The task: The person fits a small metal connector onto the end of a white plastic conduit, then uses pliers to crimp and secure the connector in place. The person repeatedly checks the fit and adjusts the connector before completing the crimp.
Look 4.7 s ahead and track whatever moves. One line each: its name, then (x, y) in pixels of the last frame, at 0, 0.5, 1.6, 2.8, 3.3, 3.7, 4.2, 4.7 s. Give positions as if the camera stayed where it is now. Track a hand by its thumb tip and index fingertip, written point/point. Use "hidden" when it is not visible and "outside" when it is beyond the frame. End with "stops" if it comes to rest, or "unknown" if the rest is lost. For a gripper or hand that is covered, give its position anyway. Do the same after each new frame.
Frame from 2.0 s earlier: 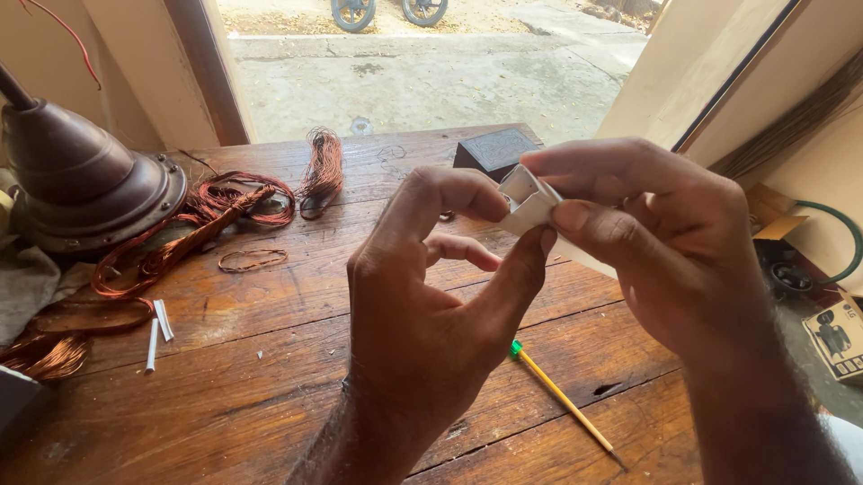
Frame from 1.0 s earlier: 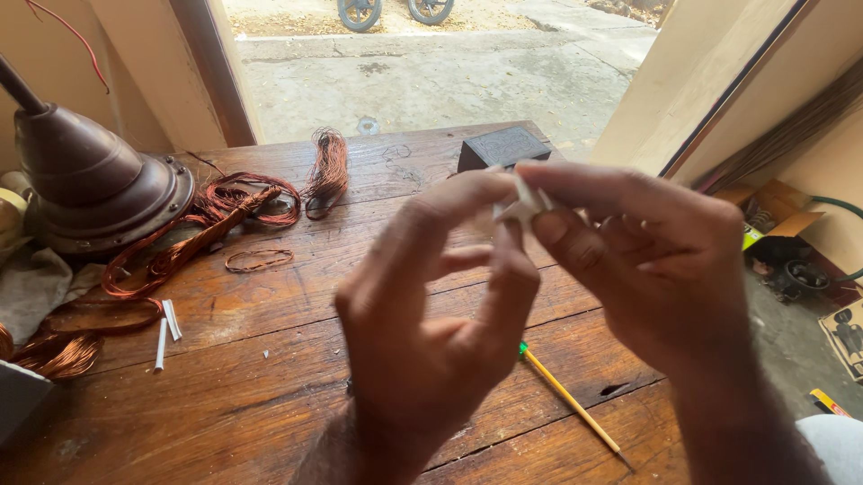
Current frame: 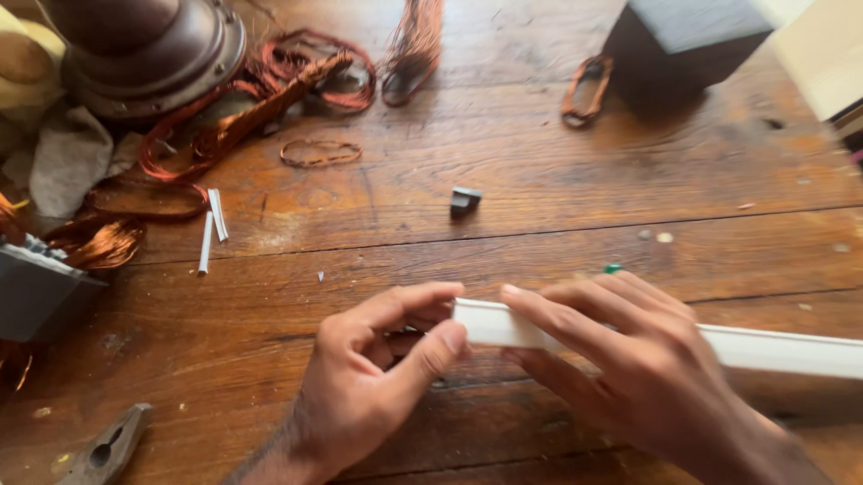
long white plastic conduit: (708, 345) (545, 329) (530, 338) (555, 315) (581, 300) (582, 301) (576, 301) (607, 304)
left hand: (452, 341)/(459, 294) (461, 347)/(461, 300) (467, 360)/(464, 309) (459, 340)/(452, 290) (453, 337)/(439, 277) (451, 341)/(435, 274) (446, 340)/(434, 274) (417, 324)/(414, 299)
right hand: (524, 363)/(513, 293) (535, 365)/(522, 301) (538, 381)/(527, 318) (576, 366)/(540, 300) (542, 357)/(517, 305) (540, 364)/(520, 309) (544, 364)/(521, 313) (589, 346)/(591, 262)

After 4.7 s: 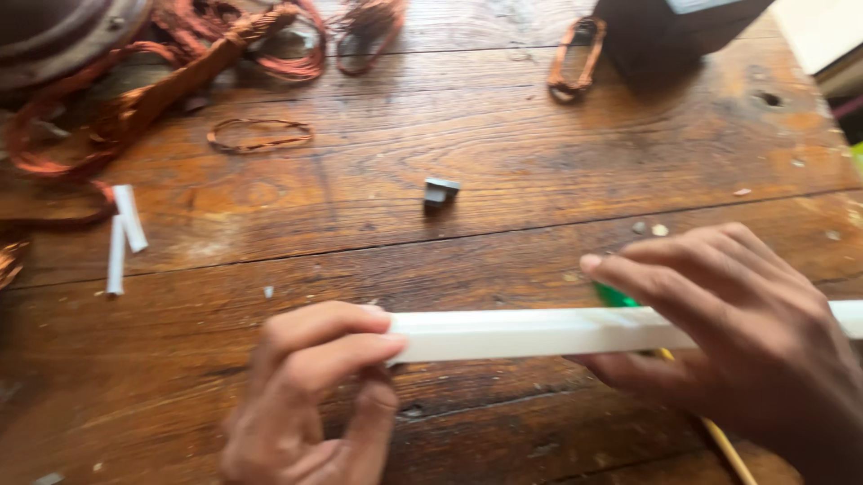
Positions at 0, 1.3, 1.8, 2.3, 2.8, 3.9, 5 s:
long white plastic conduit: (620, 330) outside outside outside (826, 219) (752, 260) outside
right hand: (589, 364)/(594, 272) (843, 313)/outside outside outside outside outside outside

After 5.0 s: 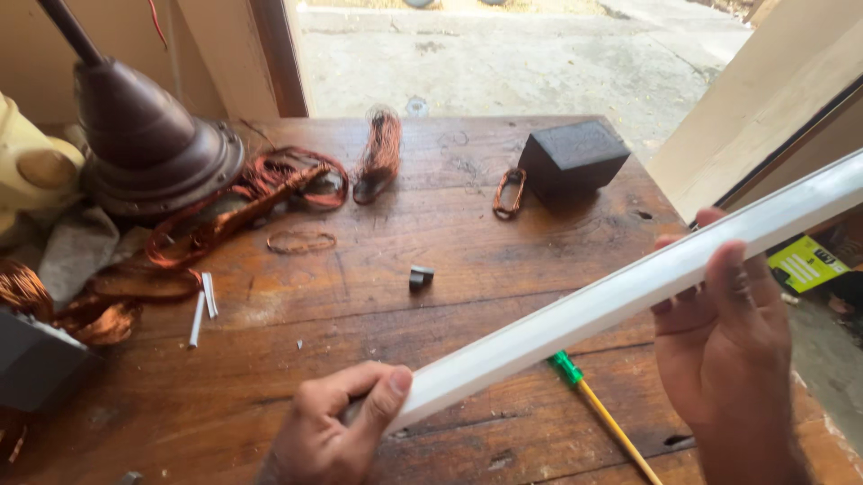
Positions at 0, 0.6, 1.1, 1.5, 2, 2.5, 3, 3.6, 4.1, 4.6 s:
long white plastic conduit: (661, 273) (796, 228) outside outside outside (803, 180) (583, 279) (531, 282) (594, 299) (602, 316)
left hand: (398, 389)/(408, 398) (377, 371)/(374, 338) unknown
right hand: (736, 249)/(712, 226) outside (768, 237)/(776, 232) outside outside outside (778, 274)/(786, 246) (551, 337)/(555, 300) (544, 365)/(535, 327) (593, 343)/(573, 319)

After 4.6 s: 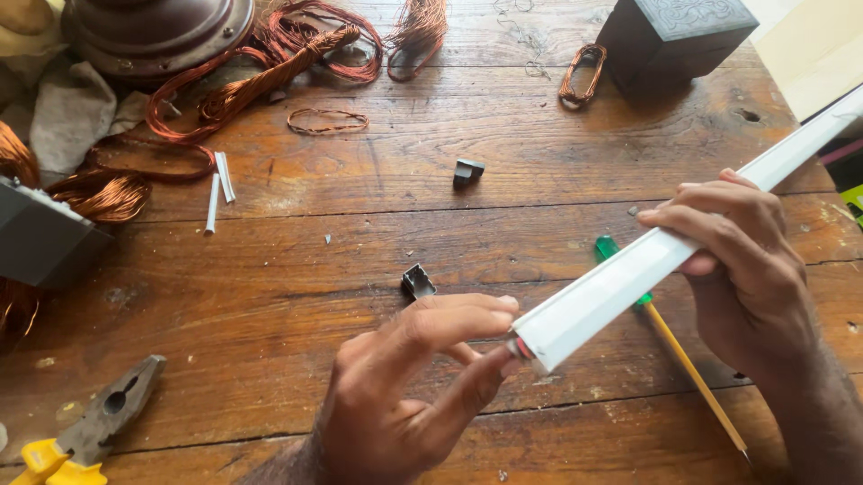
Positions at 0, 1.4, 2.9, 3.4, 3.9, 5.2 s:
long white plastic conduit: (715, 209) (839, 260) (798, 268) (799, 261) (815, 242) (820, 242)
left hand: (497, 366)/(486, 321) (693, 448)/(695, 448) outside (592, 466)/outside outside (634, 448)/outside
right hand: (681, 248)/(654, 219) (826, 236)/(745, 270) (803, 274)/(728, 281) (800, 274)/(730, 282) (804, 260)/(737, 277) (829, 258)/(748, 281)

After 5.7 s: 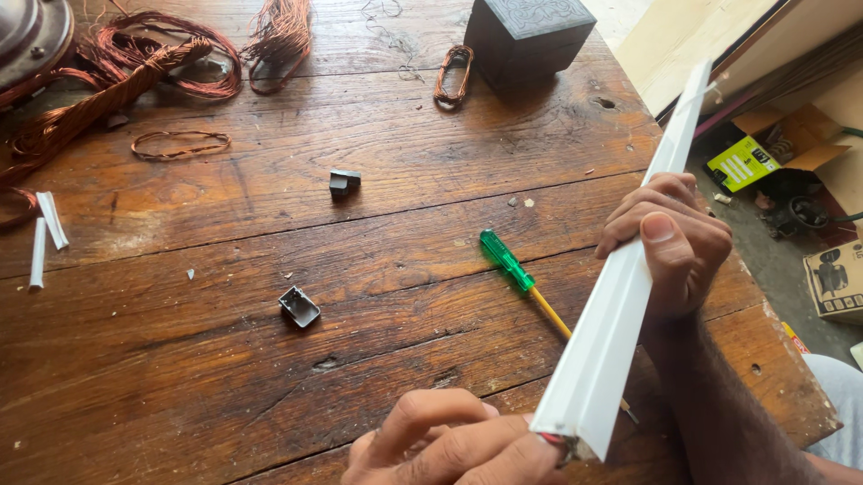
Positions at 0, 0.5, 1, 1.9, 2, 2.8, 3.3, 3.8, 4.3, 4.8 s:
long white plastic conduit: (650, 209) (644, 217) (646, 219) (651, 212) (651, 212) (663, 229) (659, 226) (654, 228) (647, 219) (628, 180)
left hand: (560, 466)/(549, 452) (568, 466)/(566, 464) (519, 480)/(530, 436) (545, 461)/(532, 414) (547, 465)/(538, 423) outside/(580, 445) outside/(587, 466) outside/(578, 465) outside/(556, 443) (442, 345)/(421, 307)
right hand: (657, 219)/(609, 252) (648, 224)/(602, 252) (649, 222)/(604, 258) (644, 227)/(603, 259) (644, 225)/(602, 259) (659, 218)/(626, 259) (666, 226)/(626, 251) (657, 227)/(617, 253) (640, 223)/(602, 238) (560, 218)/(554, 203)

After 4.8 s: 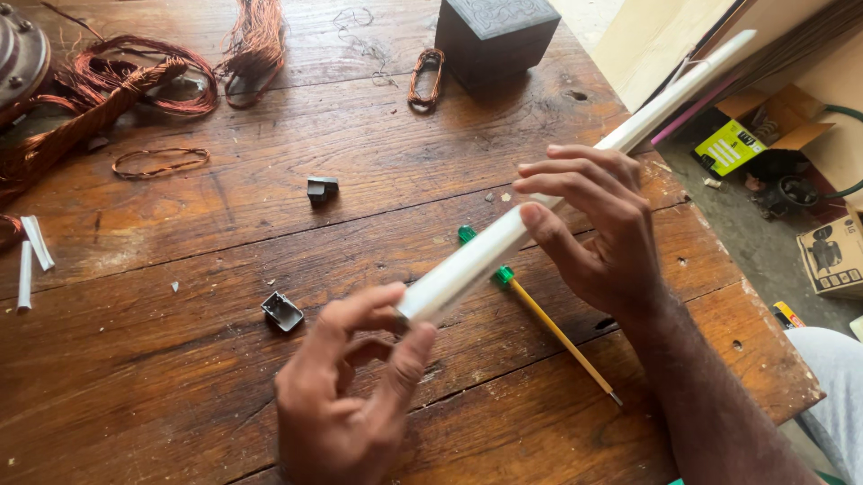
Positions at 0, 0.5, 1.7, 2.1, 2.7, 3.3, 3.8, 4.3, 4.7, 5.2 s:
long white plastic conduit: (587, 164) (597, 171) (584, 190) (566, 196) (575, 153) (486, 152) (429, 206) (458, 133) (472, 140) (461, 175)
yellow-handled pliers: hidden hidden outside outside outside outside outside outside outside (509, 266)
left hand: (418, 334)/(398, 299) (379, 293)/(369, 271) (411, 314)/(393, 281) (400, 309)/(386, 286) (402, 325)/(387, 312) (395, 411)/(367, 399) (366, 365)/(341, 338) (319, 339)/(291, 320) (315, 340)/(291, 314) (288, 377)/(265, 331)
right hand: (529, 206)/(524, 193) (486, 254)/(483, 208) (476, 266)/(477, 237) (500, 248)/(510, 220) (533, 195)/(540, 193) (458, 217)/(465, 203) outside/(69, 484) outside outside (722, 151)/(563, 183)

